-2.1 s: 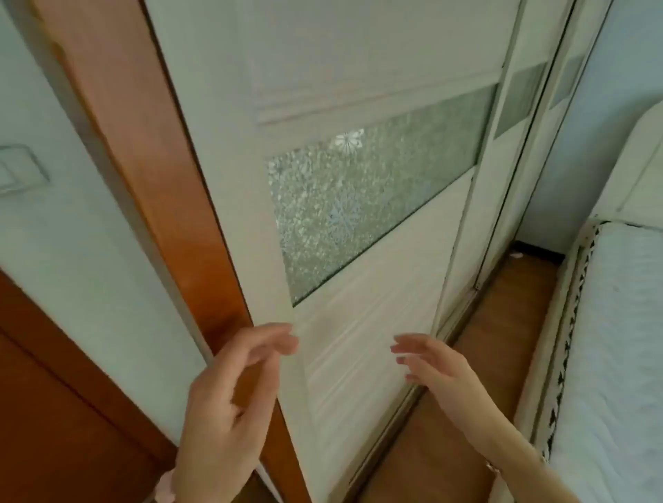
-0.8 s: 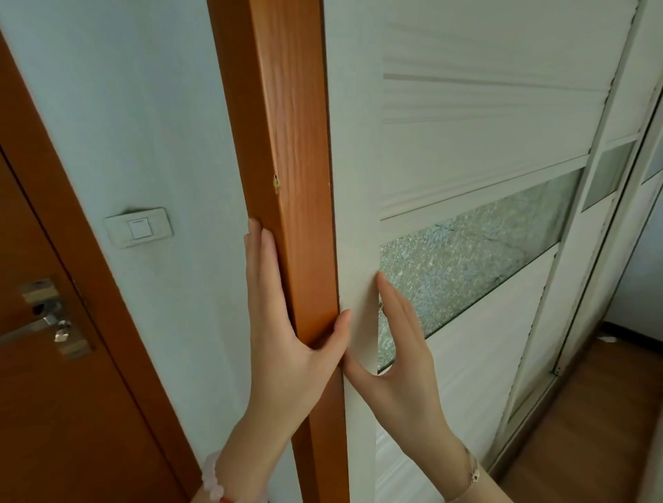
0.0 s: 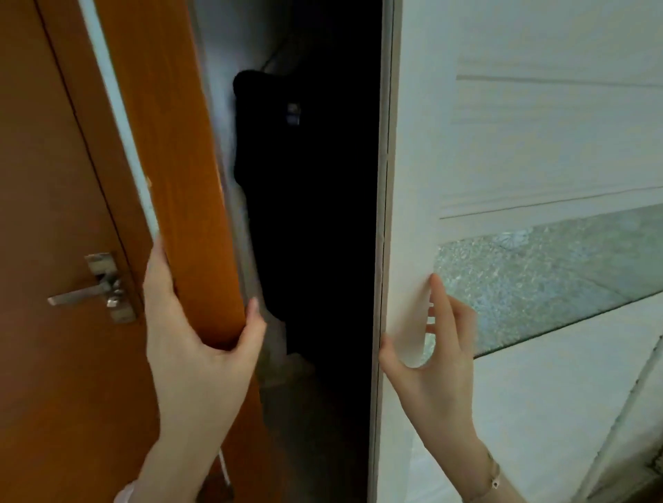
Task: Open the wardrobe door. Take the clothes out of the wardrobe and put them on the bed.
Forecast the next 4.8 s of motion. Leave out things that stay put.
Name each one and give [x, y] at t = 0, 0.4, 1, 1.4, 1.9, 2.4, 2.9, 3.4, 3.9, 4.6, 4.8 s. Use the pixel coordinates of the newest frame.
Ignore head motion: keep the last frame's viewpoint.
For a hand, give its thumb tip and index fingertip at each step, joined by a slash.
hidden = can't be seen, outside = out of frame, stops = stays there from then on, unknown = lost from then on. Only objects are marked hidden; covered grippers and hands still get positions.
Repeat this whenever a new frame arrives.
white sliding wardrobe door: [539, 280] [543, 259] [574, 253] [612, 255] outside outside outside outside outside stops
grey cat T-shirt on blue hanger: hidden hidden hidden hidden hidden [531, 213] [531, 213] [531, 213] [531, 213] [531, 213] [514, 202]
black trousers on purple hanger: hidden hidden hidden hidden [474, 188] [474, 188] [474, 188] [474, 188] [474, 188] [474, 188] [454, 196]
left hand: [264, 297]/[168, 226] [245, 298]/[152, 257] [479, 225]/[441, 176] [541, 213]/[519, 153] [622, 202]/[610, 146] outside outside outside [660, 221]/[662, 191] [528, 48]/[500, 20] [488, 67]/[444, 45]
right hand: [381, 336]/[433, 271] [432, 319]/[481, 259] [477, 306]/[524, 249] [505, 294]/[548, 239] [583, 277]/[620, 233] [657, 256]/outside outside [659, 257]/outside [637, 265]/[643, 236] [548, 58]/[534, 57] [506, 71]/[492, 75]

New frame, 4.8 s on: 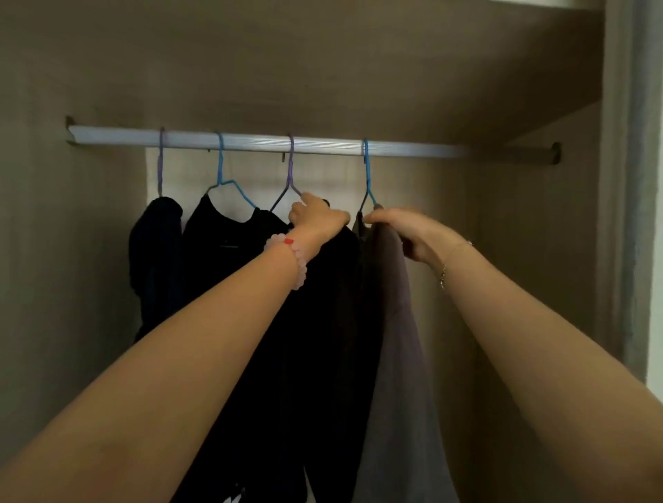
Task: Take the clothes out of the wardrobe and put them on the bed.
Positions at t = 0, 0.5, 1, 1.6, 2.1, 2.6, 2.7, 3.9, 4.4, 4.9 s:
grey cat T-shirt on blue hanger: [399, 373] [390, 329] [413, 333] outside outside hidden hidden hidden hidden hidden
black trousers on purple hanger: [331, 353] [311, 327] [314, 313] [291, 456] outside outside outside hidden hidden hidden
left hand: [348, 215]/[307, 193] [320, 222]/[312, 217] [320, 197]/[327, 187] [280, 344]/[311, 306] outside outside outside unknown
right hand: [358, 221]/[363, 221] [375, 233]/[364, 218] [398, 225]/[380, 207] [432, 414]/[406, 369] outside unknown

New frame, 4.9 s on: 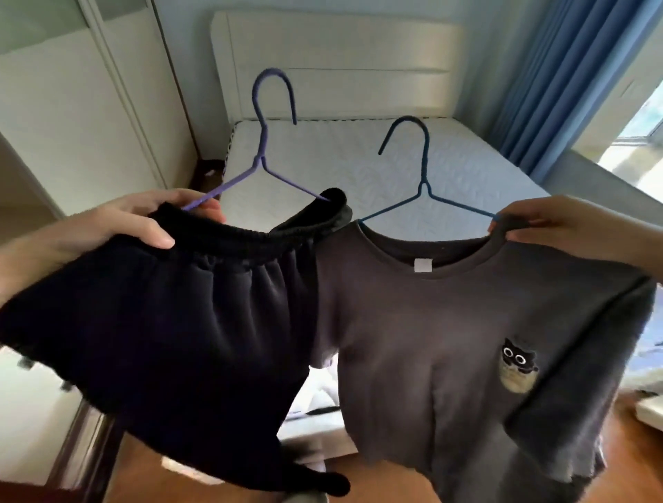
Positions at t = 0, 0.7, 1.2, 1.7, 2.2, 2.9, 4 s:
grey cat T-shirt on blue hanger: [456, 368] [397, 276] [385, 275] [381, 285] [451, 364] stops
black trousers on purple hanger: [186, 347] [230, 286] [239, 289] [242, 290] [223, 289] [86, 430] [152, 201]
left hand: [174, 252]/[210, 203] [226, 204]/[237, 193] [241, 218]/[254, 209] [245, 227]/[259, 215] [199, 221]/[215, 202] outside outside
right hand: [501, 234]/[482, 233] [426, 186]/[421, 187] [397, 209]/[393, 210] [385, 226]/[381, 216] [311, 228]/[311, 202] [301, 289]/[302, 303] outside

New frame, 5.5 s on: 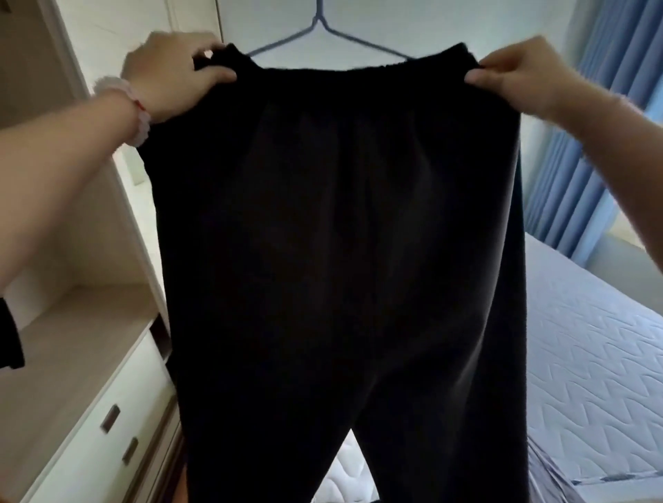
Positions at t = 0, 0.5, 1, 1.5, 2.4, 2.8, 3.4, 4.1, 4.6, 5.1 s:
grey cat T-shirt on blue hanger: [544, 479] [544, 479] [544, 479] [544, 479] [441, 391] [448, 393] [466, 376] [453, 360] [449, 356] [467, 360]
black trousers on purple hanger: hidden [325, 339] [333, 371] [348, 408] stops

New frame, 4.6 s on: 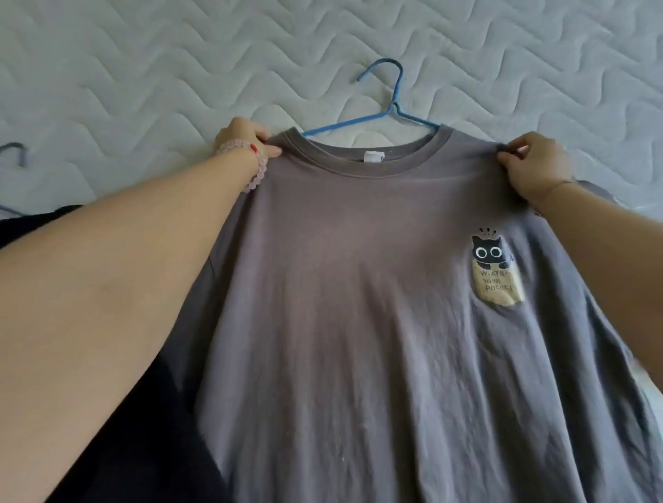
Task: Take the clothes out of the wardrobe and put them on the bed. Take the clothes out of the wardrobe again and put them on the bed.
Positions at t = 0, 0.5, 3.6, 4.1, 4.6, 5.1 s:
grey cat T-shirt on blue hanger: [388, 327] [391, 401] stops
left hand: [281, 148]/[267, 136] [250, 265]/[237, 221] unknown
right hand: [499, 152]/[506, 148] [551, 317]/[555, 283] unknown

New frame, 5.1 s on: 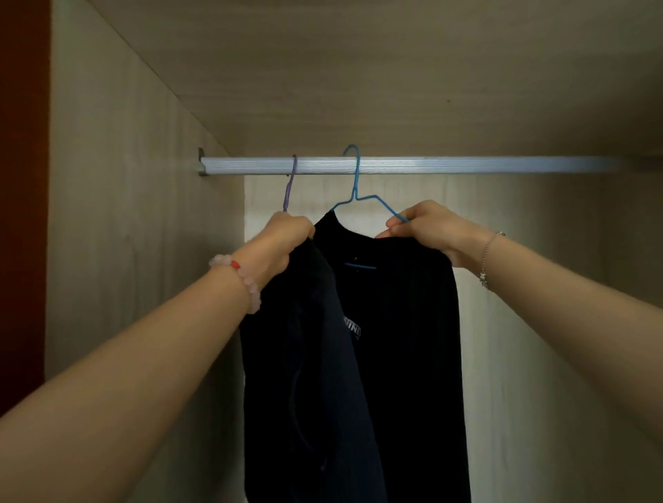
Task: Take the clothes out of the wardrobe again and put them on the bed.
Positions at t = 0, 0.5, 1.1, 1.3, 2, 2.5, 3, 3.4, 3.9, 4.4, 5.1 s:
navy printed shorts on purple hanger: [306, 373] [289, 391] outside outside hidden hidden hidden hidden hidden hidden hidden
black Li-Ning shirt on blue hanger: [404, 363] [461, 408] outside hidden hidden hidden hidden hidden hidden hidden hidden
left hand: [310, 237]/[298, 228] [323, 260]/[339, 247] outside outside unknown
right hand: [386, 234]/[385, 228] [491, 271]/[479, 271] outside unknown

